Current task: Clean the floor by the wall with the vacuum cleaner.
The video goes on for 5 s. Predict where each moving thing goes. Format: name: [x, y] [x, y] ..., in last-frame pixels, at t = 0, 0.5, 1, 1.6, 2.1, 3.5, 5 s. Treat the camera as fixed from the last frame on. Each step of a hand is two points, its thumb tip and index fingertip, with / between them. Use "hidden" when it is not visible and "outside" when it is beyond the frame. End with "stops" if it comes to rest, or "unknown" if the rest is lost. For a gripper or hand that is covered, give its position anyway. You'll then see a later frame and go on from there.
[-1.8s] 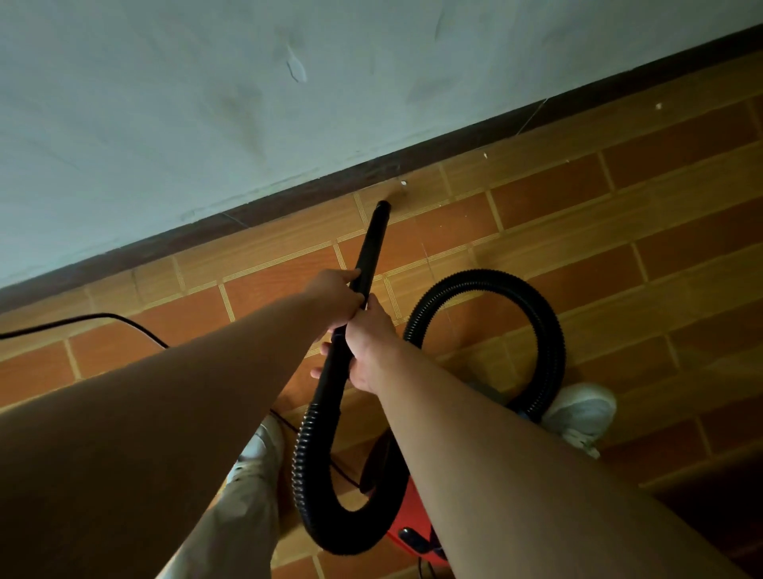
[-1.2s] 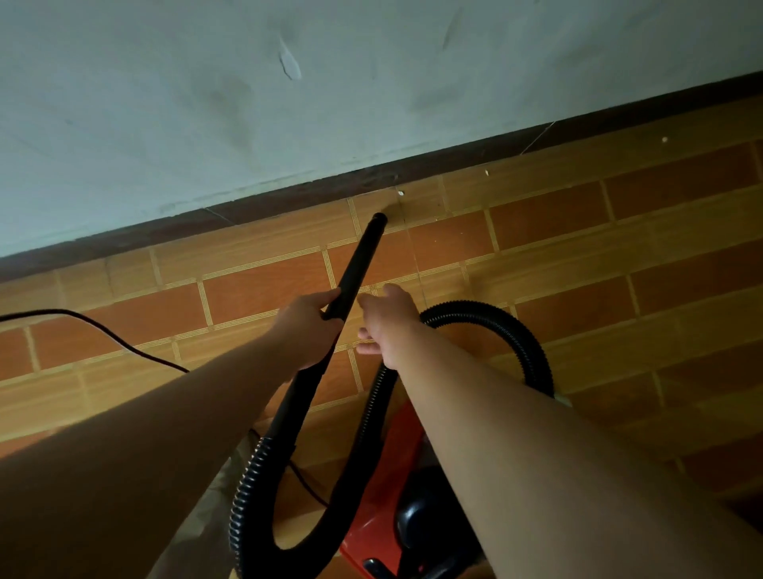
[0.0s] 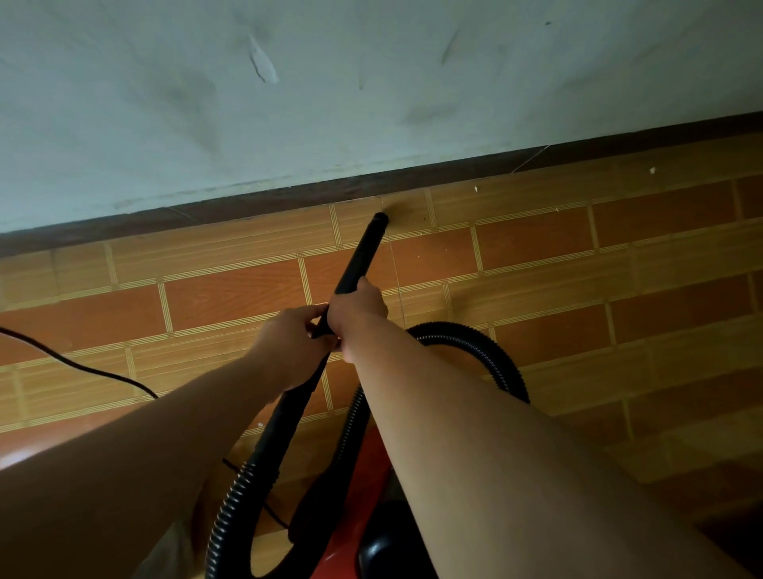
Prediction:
black vacuum hose with crevice nozzle: [325, 322] [361, 320] [400, 320] [404, 293] [422, 294] [525, 274] [682, 329]
left hand: [334, 329]/[333, 301] [374, 327]/[370, 295] [411, 323]/[415, 296] [417, 292]/[416, 264] [439, 296]/[436, 271] [546, 279]/[538, 263] [705, 349]/[696, 324]
right hand: [335, 309]/[354, 280] [375, 303]/[391, 278] [420, 303]/[438, 280] [424, 278]/[441, 254] [443, 283]/[459, 264] [537, 259]/[527, 256] [701, 323]/[689, 305]

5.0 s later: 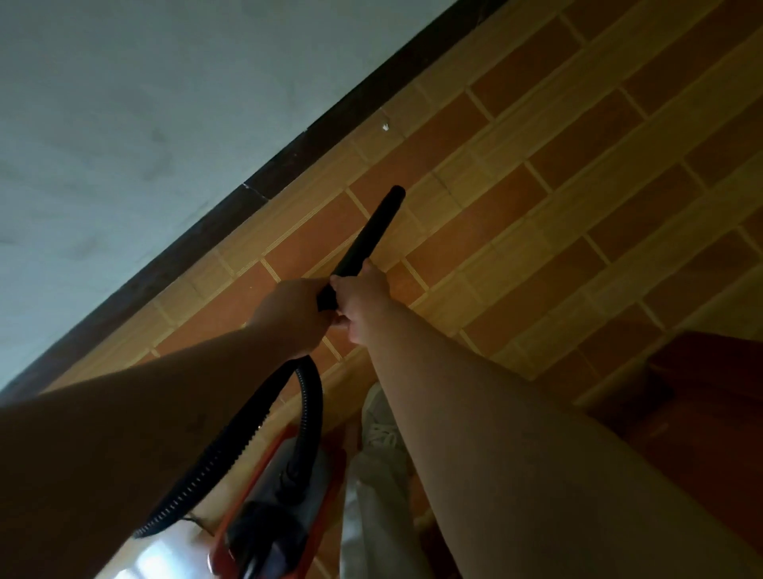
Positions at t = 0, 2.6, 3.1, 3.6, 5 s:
black vacuum hose with crevice nozzle: [328, 296] [374, 204] [361, 219] [385, 209] [461, 152]
left hand: [338, 307]/[340, 286] [377, 200]/[379, 192] unknown
right hand: [331, 287]/[361, 262] [367, 194]/[374, 183] [355, 206]/[360, 196] [378, 193]/[386, 180] [453, 136]/[460, 122]

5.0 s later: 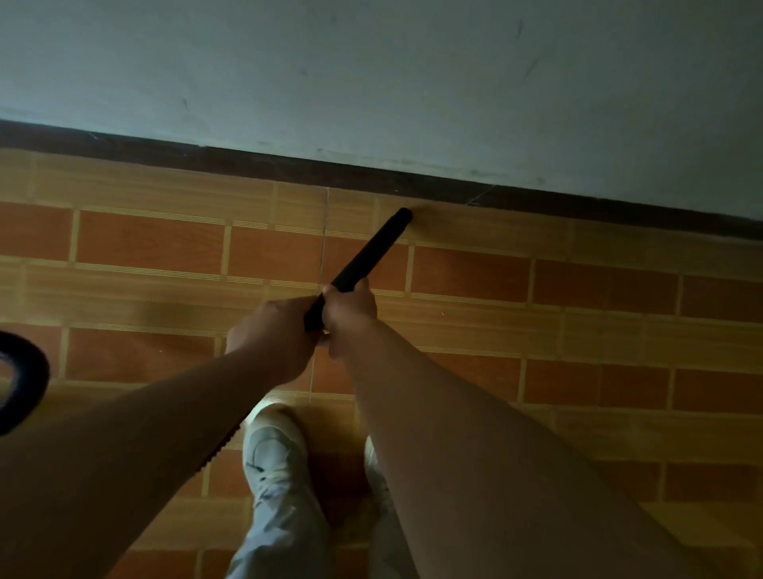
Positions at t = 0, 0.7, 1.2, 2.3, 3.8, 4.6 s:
black vacuum hose with crevice nozzle: [316, 314] [332, 298] [370, 300] [457, 319] [507, 317] [548, 328]
left hand: [319, 315]/[326, 305] [329, 307]/[323, 302] [377, 309]/[375, 299] [463, 326]/[449, 325] [511, 330]/[491, 328] [554, 337]/[533, 339]
right hand: [325, 292]/[356, 279] [345, 276]/[373, 268] [381, 277]/[428, 267] [471, 299]/[515, 284] [522, 289]/[567, 279] [566, 297]/[609, 288]

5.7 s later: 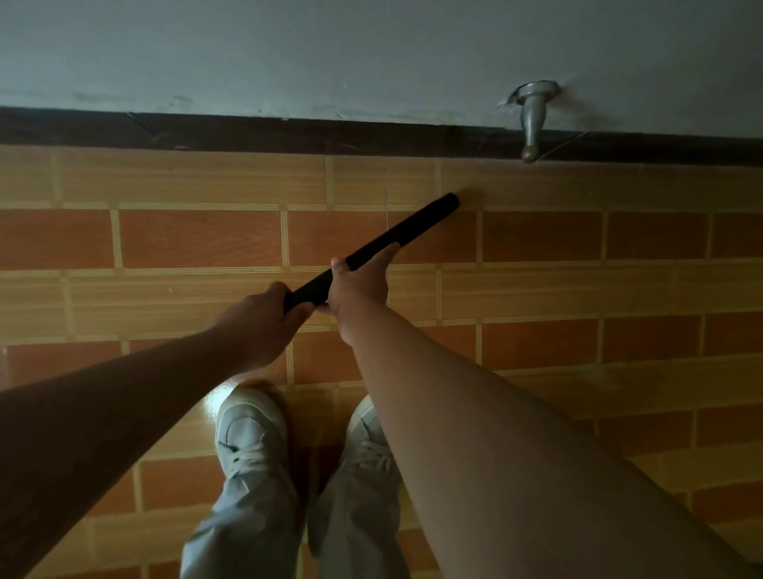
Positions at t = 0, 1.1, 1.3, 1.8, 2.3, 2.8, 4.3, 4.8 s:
black vacuum hose with crevice nozzle: [310, 294] [369, 276] [387, 284] [415, 300] [441, 298] [478, 298] [561, 297] [585, 309]
left hand: [306, 304]/[290, 307] [372, 288]/[354, 295] [391, 298]/[372, 302] [420, 313]/[402, 316] [450, 310]/[433, 316] [489, 312]/[469, 318] [578, 315]/[554, 319] [605, 326]/[585, 333]
right hand: [333, 267]/[397, 251] [390, 236]/[392, 250] [406, 246]/[407, 260] [436, 265]/[435, 277] [459, 259]/[456, 269] [493, 259]/[489, 271] [575, 258]/[566, 263] [595, 267]/[584, 270]

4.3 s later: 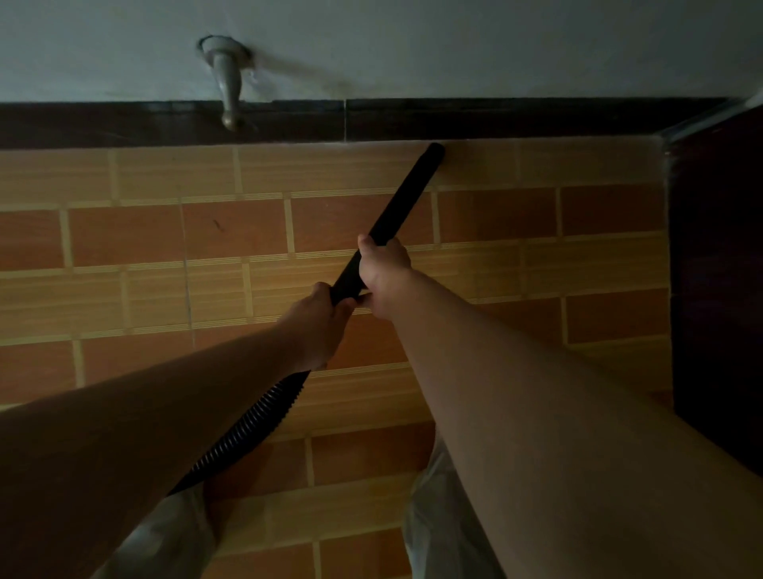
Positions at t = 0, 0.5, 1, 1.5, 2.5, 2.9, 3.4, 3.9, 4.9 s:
black vacuum hose with crevice nozzle: [348, 282] [374, 293] [315, 319] [323, 313] [434, 279] [486, 259] [512, 257] [549, 250] [573, 244]
left hand: [350, 299]/[337, 306] [383, 310]/[369, 320] [325, 333]/[316, 350] [331, 326]/[325, 342] [442, 292]/[426, 300] [495, 272]/[476, 281] [523, 268]/[504, 275] [564, 261]/[542, 268] [589, 253]/[574, 256]
right hand: [361, 238]/[372, 246] [382, 246]/[390, 253] [305, 268]/[320, 269] [315, 263]/[329, 263] [447, 238]/[451, 247] [500, 220]/[498, 231] [530, 219]/[527, 232] [564, 215]/[560, 228] [590, 213]/[582, 227]

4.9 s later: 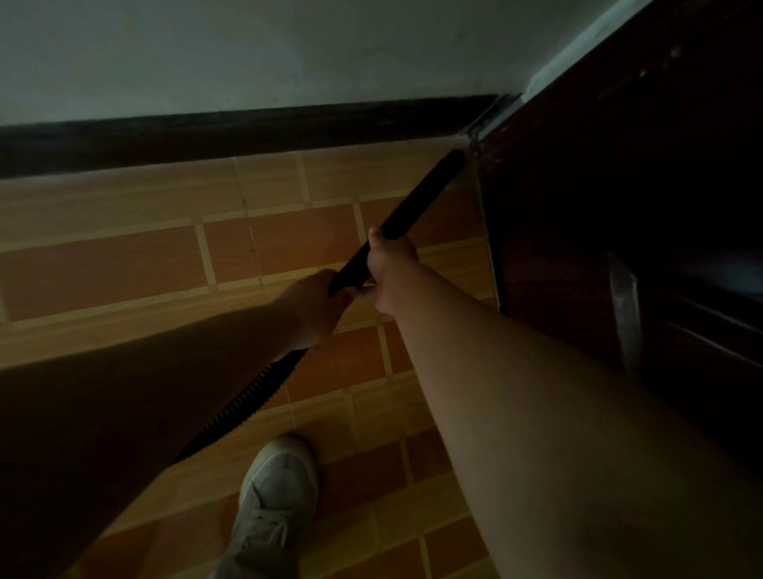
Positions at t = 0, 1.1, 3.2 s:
black vacuum hose with crevice nozzle: [352, 272] [203, 375] [70, 413]
left hand: [354, 286]/[351, 286] [207, 397]/[203, 408] [38, 439]/[66, 444]
right hand: [367, 234]/[375, 247] [192, 317]/[220, 308] [34, 340]/[83, 319]

